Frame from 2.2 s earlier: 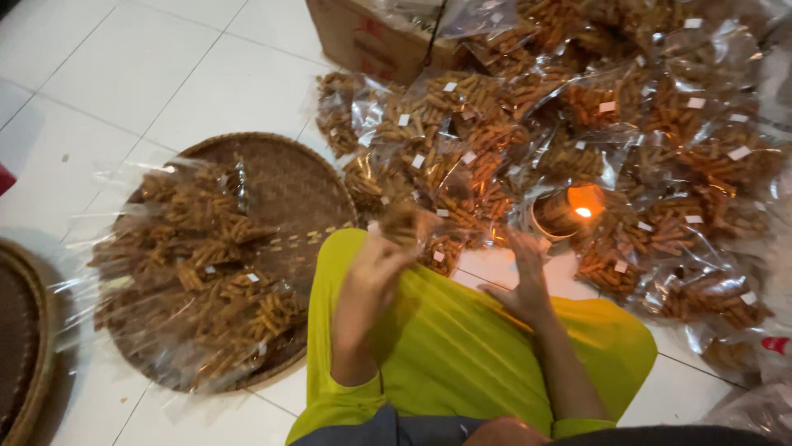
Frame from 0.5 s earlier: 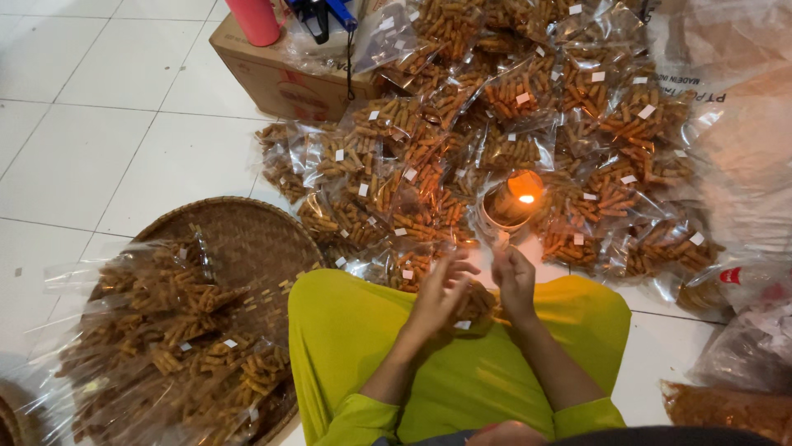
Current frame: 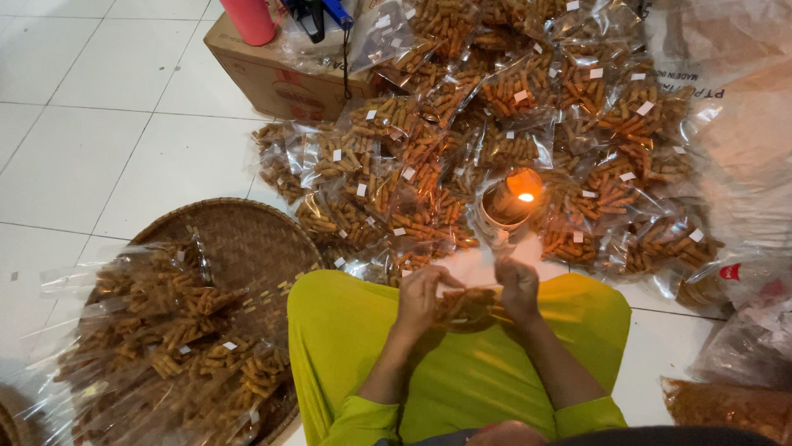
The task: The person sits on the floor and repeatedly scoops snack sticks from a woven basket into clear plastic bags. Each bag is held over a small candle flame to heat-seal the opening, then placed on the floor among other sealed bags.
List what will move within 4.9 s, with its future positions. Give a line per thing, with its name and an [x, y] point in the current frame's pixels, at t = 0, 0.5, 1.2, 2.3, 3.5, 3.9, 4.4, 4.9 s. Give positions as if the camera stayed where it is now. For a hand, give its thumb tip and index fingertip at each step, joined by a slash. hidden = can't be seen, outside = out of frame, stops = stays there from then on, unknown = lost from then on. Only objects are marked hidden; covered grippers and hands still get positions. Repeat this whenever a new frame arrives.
clear bag of snack sticks: [468, 305] [462, 311] [502, 277] [515, 251] [524, 250] [526, 250] [517, 249] [514, 246]
left hand: [435, 271]/[451, 282] [433, 269]/[441, 259] [500, 221]/[481, 235] [514, 212]/[506, 213] [519, 207]/[511, 205] [522, 209]/[513, 207] [495, 213]/[493, 210] [505, 223]/[500, 222]
right hand: [502, 263]/[505, 285] [470, 270]/[473, 263] [515, 231]/[523, 247] [539, 215]/[538, 215] [549, 229]/[553, 230] [551, 235]/[556, 236] [533, 232]/[526, 218] [528, 221]/[531, 220]

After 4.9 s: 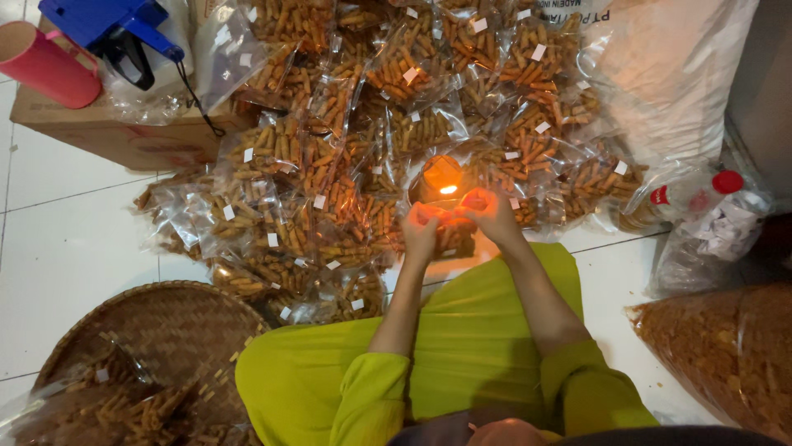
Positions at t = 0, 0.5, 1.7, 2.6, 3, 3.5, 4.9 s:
clear bag of snack sticks: [454, 238] [465, 235] [460, 231] [452, 234] [440, 229] [420, 243] [355, 294]
left hand: [439, 214]/[433, 215] [443, 211]/[438, 218] [427, 209]/[426, 212] [417, 218]/[418, 219] [408, 215]/[414, 220] [392, 245]/[396, 250] outside
right hand: [459, 210]/[463, 207] [471, 200]/[471, 199] [467, 201]/[473, 194] [460, 203]/[473, 180] [463, 206]/[476, 175] [452, 265]/[436, 249] [385, 317]/[378, 308]

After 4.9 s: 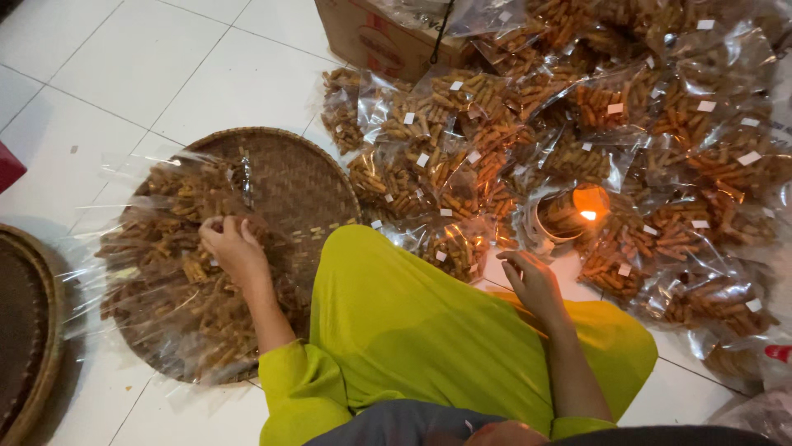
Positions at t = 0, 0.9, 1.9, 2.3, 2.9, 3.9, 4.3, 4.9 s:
clear bag of snack sticks: [218, 235] [517, 273] [540, 271] [538, 273] [539, 286] [546, 275] [581, 282] [573, 264]
left hand: [243, 219]/[236, 220] [532, 229]/[545, 198] [520, 227]/[530, 241] [520, 252]/[524, 246] [543, 288]/[543, 278] [543, 255]/[535, 254] [583, 225]/[579, 239] [580, 232]/[575, 229]
right hand: [504, 263]/[501, 254] [515, 297]/[516, 256] [588, 254]/[576, 265] [562, 261]/[570, 246] [555, 271]/[554, 269] [565, 264]/[564, 265] [614, 249]/[610, 254] [603, 239]/[597, 241]

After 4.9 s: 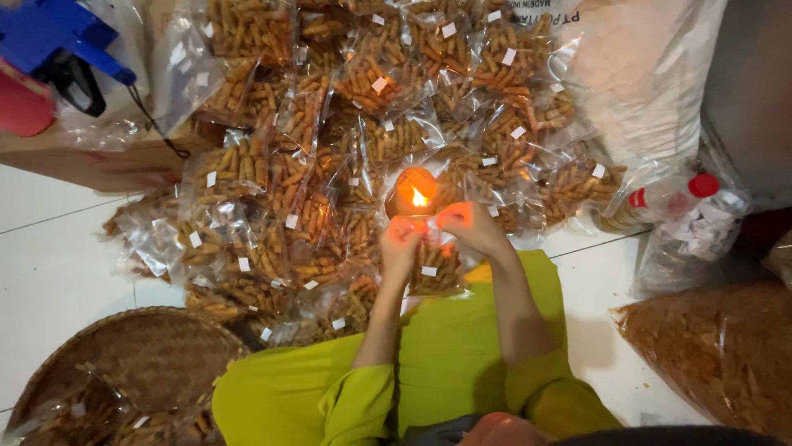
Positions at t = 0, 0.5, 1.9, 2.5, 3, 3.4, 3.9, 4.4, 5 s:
clear bag of snack sticks: [436, 263] [439, 252] [454, 251] [449, 249] [445, 251] stops
left hand: [421, 228]/[416, 228] [421, 217]/[412, 222] [430, 226]/[420, 224] [427, 227]/[423, 226] [429, 224]/[421, 231] [424, 230]/[421, 230] [413, 231]/[413, 234] [414, 236]/[417, 238] [404, 232]/[412, 237]
right hand: [442, 225]/[441, 225] [441, 211]/[445, 215] [470, 226]/[478, 228] [456, 224]/[458, 217] [441, 215]/[455, 210] [448, 216]/[454, 203] [450, 220]/[458, 215] [446, 224]/[455, 216] [457, 227]/[456, 203]

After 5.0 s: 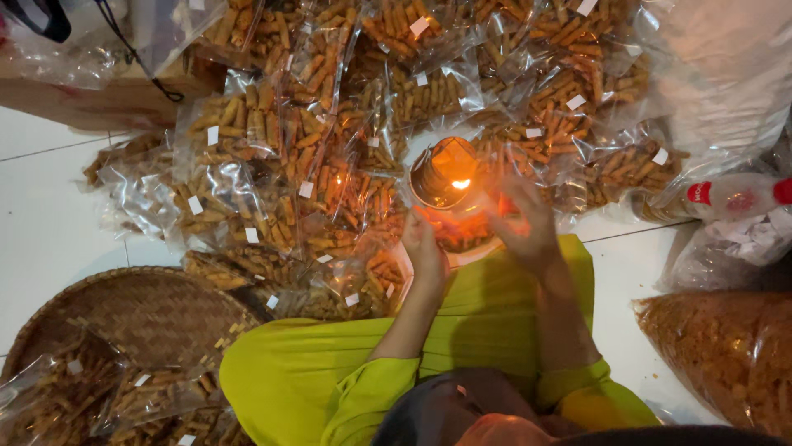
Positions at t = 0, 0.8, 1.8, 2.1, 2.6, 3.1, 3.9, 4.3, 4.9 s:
clear bag of snack sticks: [460, 230] [445, 230] [367, 278] stops
clear bag of snack sticks: [156, 394] [156, 394] [156, 394] [155, 393] [135, 431] [375, 434] [393, 314] [398, 303] [406, 304]
left hand: [424, 212]/[433, 217] [421, 241]/[413, 248] outside [191, 399]/[144, 435] outside outside [354, 304]/[369, 309] [335, 289]/[352, 305] [379, 298]/[371, 300]
right hand: [492, 217]/[494, 189] [463, 282]/[449, 248] [397, 329]/[385, 304] [392, 333]/[384, 308] [382, 339]/[367, 316] outside [413, 301]/[415, 307] [416, 272]/[432, 287] [403, 309]/[407, 299]

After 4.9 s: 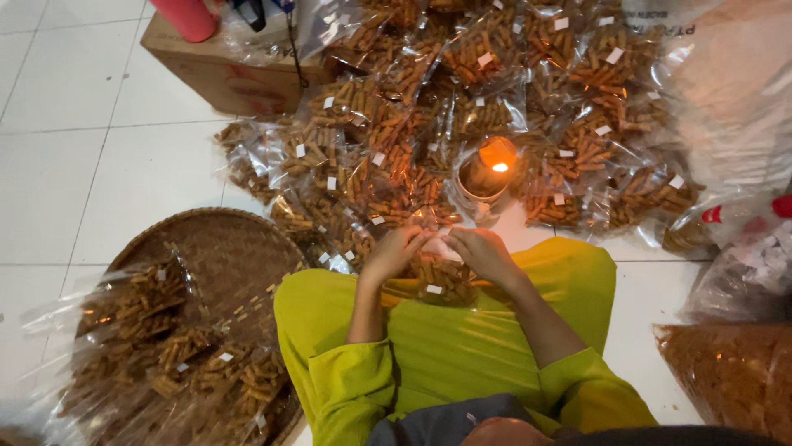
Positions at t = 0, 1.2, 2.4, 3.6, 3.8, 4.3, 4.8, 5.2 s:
clear bag of snack sticks: [442, 275] [495, 214] [511, 210] [503, 213] stops
left hand: [428, 236]/[419, 244] [487, 179]/[479, 177] [502, 181]/[494, 179] [488, 194]/[479, 198] [486, 199]/[483, 196] [484, 196]/[483, 191] [477, 189]/[471, 188] [474, 192]/[470, 194]
right hand: [448, 240]/[451, 241] [514, 182]/[511, 186] [538, 194]/[537, 196] [513, 184]/[517, 179] [515, 184]/[522, 178] stops

